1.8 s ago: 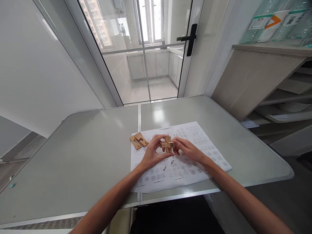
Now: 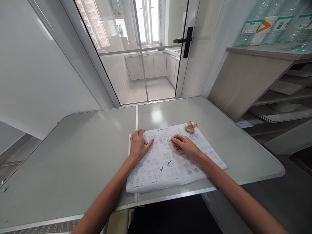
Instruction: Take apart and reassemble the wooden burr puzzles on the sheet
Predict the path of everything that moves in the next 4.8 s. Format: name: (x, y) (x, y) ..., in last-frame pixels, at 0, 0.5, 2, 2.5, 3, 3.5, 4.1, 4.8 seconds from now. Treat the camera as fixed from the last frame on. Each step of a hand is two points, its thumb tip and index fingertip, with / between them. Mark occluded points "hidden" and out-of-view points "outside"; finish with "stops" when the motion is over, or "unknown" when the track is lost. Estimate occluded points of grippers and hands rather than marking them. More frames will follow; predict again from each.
brown notched wooden puzzle plank: hidden hidden (154, 135) (155, 135) (154, 133) (160, 133) (163, 133) (163, 135)
brown notched wooden puzzle plank: (144, 141) (149, 141) (160, 142) (160, 142) (160, 142) (160, 142) (163, 139) (161, 137)
brown slotted wooden puzzle plank: (149, 140) (155, 141) (170, 142) (167, 144) (165, 152) (166, 143) (168, 140) (168, 144)
left hand: (152, 139)/(146, 131) (160, 150)/(154, 132) (152, 136)/(151, 140) (153, 137)/(155, 139) (151, 135)/(154, 136) (157, 140)/(160, 135) (160, 144)/(162, 131) (158, 142)/(163, 133)
right hand: (171, 138)/(173, 143) (170, 139)/(172, 144) (166, 149)/(169, 137) (166, 147)/(166, 138) (165, 155)/(170, 151) (167, 142)/(169, 148) (168, 140)/(170, 146) (166, 144)/(168, 150)

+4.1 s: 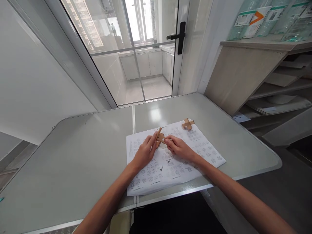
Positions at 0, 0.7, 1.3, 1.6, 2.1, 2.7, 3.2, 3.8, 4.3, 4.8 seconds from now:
brown notched wooden puzzle plank: (158, 133) (160, 135) (160, 137) (163, 139) (164, 138) (150, 131) (152, 134) (157, 144) (162, 152) (161, 154)
brown notched wooden puzzle plank: (160, 138) (158, 137) (157, 136) (158, 134) (159, 135) (147, 131) (150, 132) (159, 143) (162, 152) (162, 154)
brown slotted wooden puzzle plank: (164, 140) (165, 144) (163, 144) (165, 144) (165, 144) (159, 139) (164, 133) (163, 143) (162, 153) (162, 156)
left hand: (157, 144)/(159, 131) (155, 143)/(159, 133) (157, 145)/(161, 136) (159, 146)/(163, 137) (159, 146)/(162, 140) (148, 135)/(149, 131) (156, 142)/(151, 134) (151, 148)/(160, 145) (153, 157)/(166, 150) (157, 151)/(162, 155)
right hand: (165, 140)/(167, 146) (163, 144)/(165, 150) (162, 145)/(168, 151) (163, 142)/(165, 148) (162, 145)/(164, 150) (160, 145)/(160, 135) (161, 139)/(164, 127) (165, 157)/(162, 134) (166, 168)/(155, 140) (167, 169)/(155, 144)

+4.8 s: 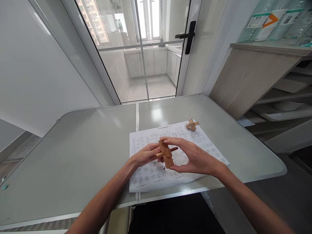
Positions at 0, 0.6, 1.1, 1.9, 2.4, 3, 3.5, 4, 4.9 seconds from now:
brown notched wooden puzzle plank: (166, 152) (163, 151) (158, 159) (160, 159) (190, 139) (201, 134) stops
brown notched wooden puzzle plank: (167, 153) (167, 150) (162, 159) (166, 157) (190, 139) (201, 134) stops
brown slotted wooden puzzle plank: (166, 154) (164, 152) (160, 160) (163, 159) (190, 139) (201, 134) stops
left hand: (162, 149)/(166, 154) (162, 146)/(166, 152) (150, 163)/(167, 153) (148, 162)/(170, 156) (157, 142)/(171, 140) (157, 140)/(167, 139) (153, 134)/(157, 135) (155, 136)/(154, 139) (155, 136)/(155, 138)
right hand: (171, 167)/(162, 142) (168, 164)/(160, 146) (164, 172)/(160, 157) (168, 170)/(162, 152) (192, 149)/(194, 130) (203, 143)/(207, 133) (187, 158)/(186, 157) stops

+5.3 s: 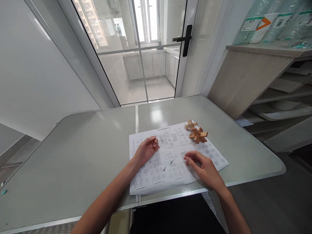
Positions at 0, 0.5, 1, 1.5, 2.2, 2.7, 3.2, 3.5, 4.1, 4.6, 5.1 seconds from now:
light wooden burr puzzle: (191, 125) (191, 125) (191, 125) (191, 125) (190, 126) (182, 127) (164, 139) (161, 137) (163, 141) stops
left hand: (155, 138)/(154, 140) (155, 138)/(154, 141) (155, 139)/(154, 140) (156, 138)/(154, 140) (156, 139)/(154, 141) (157, 139)/(155, 142) (160, 139)/(167, 140) (161, 141)/(161, 134) (166, 148)/(162, 134) stops
right hand: (187, 158)/(185, 158) (187, 158)/(185, 158) (187, 158)/(185, 158) (179, 151)/(179, 143) (180, 132)/(190, 121) (178, 132)/(181, 128) (166, 145)/(171, 147) (165, 143)/(165, 137) (166, 147)/(166, 143) (167, 144)/(165, 140) (166, 145)/(164, 138)

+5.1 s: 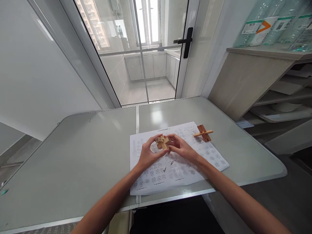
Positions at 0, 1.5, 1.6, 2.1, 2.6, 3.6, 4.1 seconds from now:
light wooden burr puzzle: (163, 142) (164, 141) (164, 141) (166, 143) (167, 143) (147, 140) (140, 139)
left hand: (168, 150)/(163, 135) (166, 148)/(163, 134) (166, 148)/(162, 133) (165, 147)/(160, 134) (165, 151)/(163, 137) (150, 139)/(148, 133) (157, 143)/(160, 137)
right hand: (167, 146)/(165, 139) (168, 141)/(165, 141) (170, 140)/(166, 141) (177, 131)/(175, 136) (173, 138)/(175, 141) (172, 143)/(168, 142) (173, 140)/(171, 140)

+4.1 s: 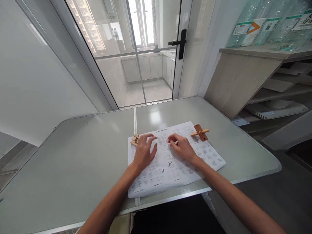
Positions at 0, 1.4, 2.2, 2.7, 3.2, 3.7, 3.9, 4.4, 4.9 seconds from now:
brown notched wooden puzzle plank: (200, 133) (171, 153) (170, 159) (171, 159) (171, 160) (171, 158) (169, 155) (173, 161) (172, 160)
brown notched wooden puzzle plank: (200, 133) (167, 153) (165, 160) (164, 160) (165, 160) (164, 157) (164, 156) (169, 160) (168, 159)
brown slotted wooden puzzle plank: (200, 133) (171, 153) (169, 161) (169, 160) (170, 161) (170, 161) (168, 157) (171, 164) (170, 162)
left hand: (155, 144)/(158, 138) (171, 169)/(165, 137) (173, 178)/(173, 150) (173, 178)/(172, 150) (175, 181)/(173, 150) (177, 180)/(173, 147) (175, 173)/(170, 143) (177, 181)/(174, 152) (176, 180)/(173, 151)
right hand: (171, 140)/(168, 141) (177, 154)/(178, 165) (177, 158)/(175, 157) (176, 159)/(175, 159) (178, 159)/(175, 158) (177, 159)/(173, 158) (178, 161)/(177, 152) (180, 163)/(177, 164) (179, 162)/(176, 163)

